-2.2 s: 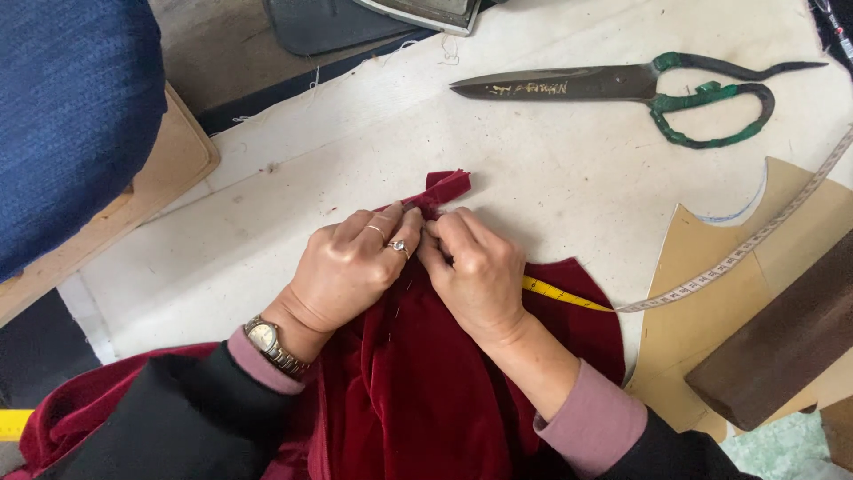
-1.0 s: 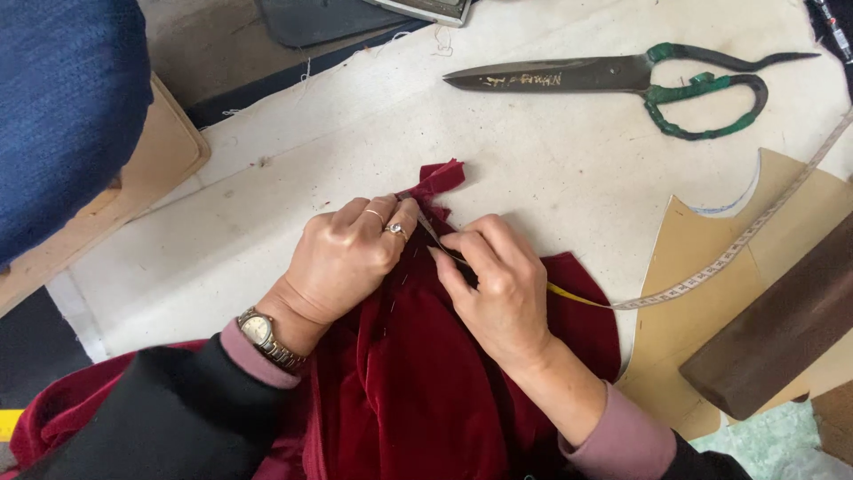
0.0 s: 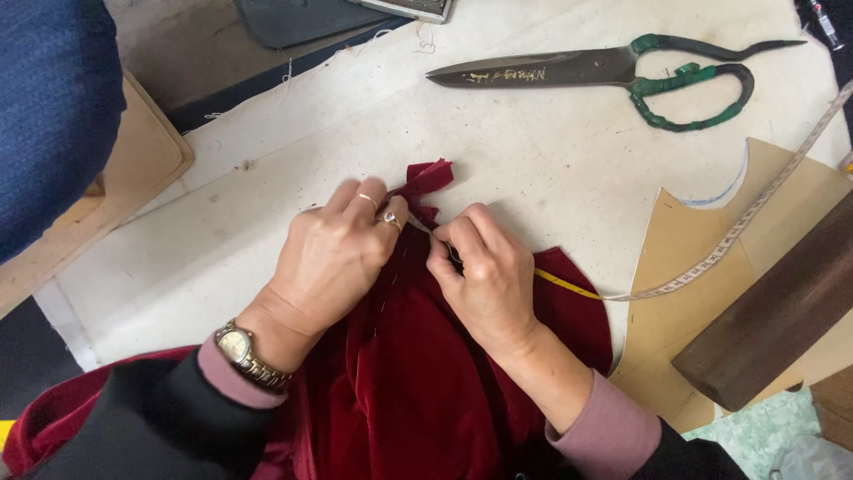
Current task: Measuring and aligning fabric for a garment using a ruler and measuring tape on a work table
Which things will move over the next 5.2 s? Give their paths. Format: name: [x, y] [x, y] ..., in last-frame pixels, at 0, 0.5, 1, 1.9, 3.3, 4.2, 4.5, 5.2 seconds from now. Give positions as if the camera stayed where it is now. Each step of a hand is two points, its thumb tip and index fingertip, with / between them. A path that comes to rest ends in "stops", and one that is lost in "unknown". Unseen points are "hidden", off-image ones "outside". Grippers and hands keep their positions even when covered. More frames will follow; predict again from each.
yellow and white measuring tape: [664, 289] [665, 289] [666, 289] [673, 291] [672, 292] [678, 287] [683, 281] [689, 281]
left hand: [388, 215]/[394, 205] [416, 219]/[402, 231] [420, 221]/[409, 223] [417, 220]/[407, 224] [408, 215]/[400, 227] [434, 236]/[417, 243] stops
right hand: [442, 239]/[441, 243] [444, 241]/[443, 242] [463, 256]/[465, 258] [467, 252]/[466, 255] [453, 250]/[451, 252] [481, 284]/[495, 265] [492, 274]/[491, 277] [476, 266]/[476, 266]

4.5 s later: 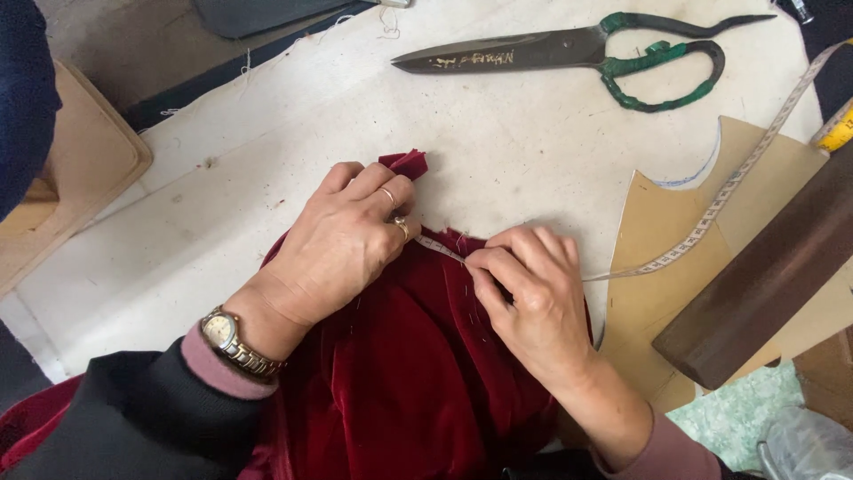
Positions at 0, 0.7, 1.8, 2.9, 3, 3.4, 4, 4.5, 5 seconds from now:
yellow and white measuring tape: [661, 263] [666, 262] [673, 262] [690, 248] [694, 246] [703, 245] [707, 239] [711, 235] [715, 224]
red velvet garment: [376, 367] [373, 369] [372, 372] [385, 369] [385, 368] [388, 366] [388, 366] stops
left hand: [412, 226]/[393, 238] [414, 225]/[393, 238] [420, 232]/[406, 237] [453, 240]/[431, 249] [452, 240]/[431, 249] [450, 240]/[433, 249] [447, 243]/[433, 251] [476, 248]/[469, 250] [486, 251]/[471, 256]
right hand: [473, 264]/[472, 267] [457, 257]/[456, 257] [460, 253]/[458, 252] [499, 264]/[499, 264] [501, 261]/[500, 263] [504, 251]/[503, 257] [504, 252]/[505, 255] [505, 254]/[510, 261] [554, 273]/[558, 262]

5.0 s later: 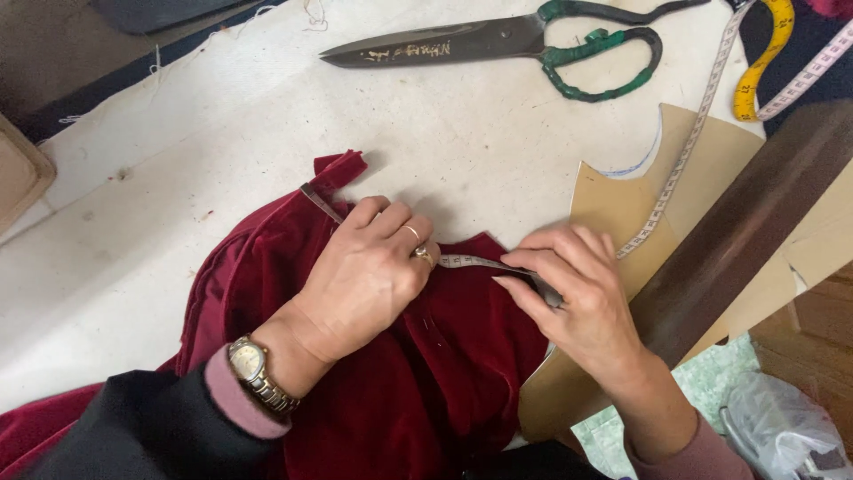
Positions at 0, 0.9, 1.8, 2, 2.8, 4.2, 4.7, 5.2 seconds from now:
yellow and white measuring tape: [653, 217] [661, 216] [661, 215] [664, 208] outside hidden outside outside
red velvet garment: [340, 376] [342, 375] [340, 374] [341, 375] [332, 428] stops
right hand: [503, 274]/[505, 263] [531, 239]/[514, 246] stops

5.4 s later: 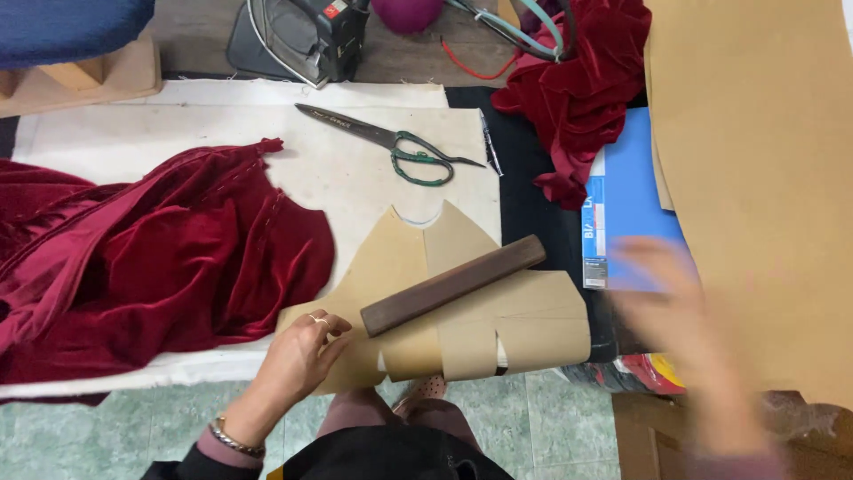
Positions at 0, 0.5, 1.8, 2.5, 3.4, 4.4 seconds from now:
dark wooden block: [453, 285] [447, 275] [548, 194] stops
brown paper bodice pattern: [433, 307] [422, 302] [467, 318] outside outside outside
left hand: [351, 339]/[348, 334] [354, 319]/[350, 310] [401, 289]/[408, 290] outside outside outside
right hand: [585, 291]/[571, 258] [459, 290]/[449, 253] [535, 315]/[535, 304] outside outside outside

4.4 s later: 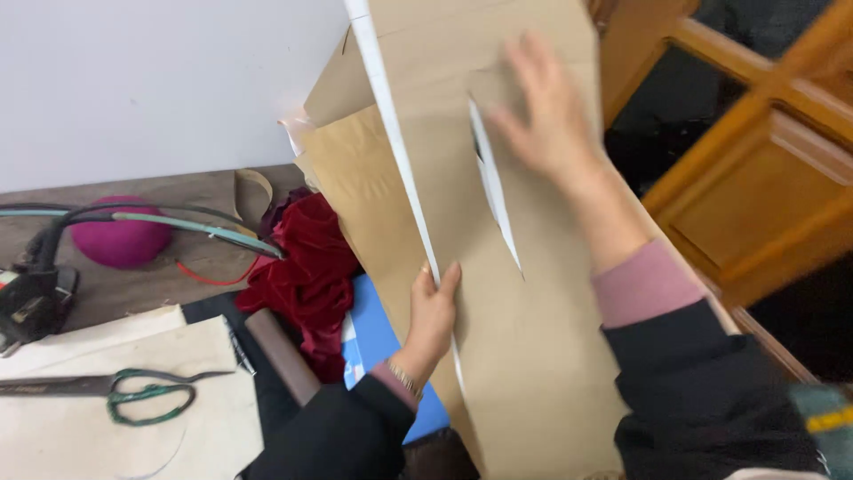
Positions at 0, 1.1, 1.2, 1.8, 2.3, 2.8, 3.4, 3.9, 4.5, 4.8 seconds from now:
brown paper bodice pattern: [507, 200] [368, 254] [368, 254] hidden hidden hidden hidden hidden hidden hidden
left hand: [455, 267]/[456, 258] [263, 394]/[265, 378] [180, 457]/[183, 438] outside outside outside outside outside outside outside
right hand: [491, 114]/[510, 49] [238, 307]/[227, 301] [184, 368]/[172, 365] outside outside outside outside outside outside outside

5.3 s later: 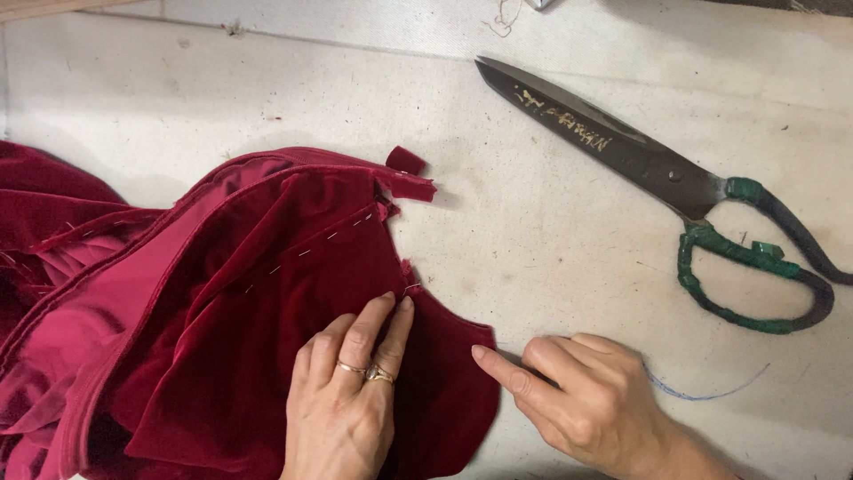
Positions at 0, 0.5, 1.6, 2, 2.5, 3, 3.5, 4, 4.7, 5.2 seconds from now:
left hand: [367, 354]/[404, 300] [375, 350]/[404, 299] [382, 363]/[396, 307] [384, 353]/[397, 307] [382, 353]/[397, 305] [374, 355]/[394, 306] [377, 352]/[398, 304] [377, 354]/[399, 302] [370, 353]/[395, 300] [378, 336]/[382, 297]
right hand: [525, 355]/[476, 350] [527, 355]/[475, 349] [520, 364]/[470, 367] [524, 362]/[472, 364] [521, 361]/[470, 364] [524, 359]/[470, 363] [529, 354]/[477, 359] [526, 355]/[478, 360] [432, 352]/[408, 306] [433, 343]/[405, 297]

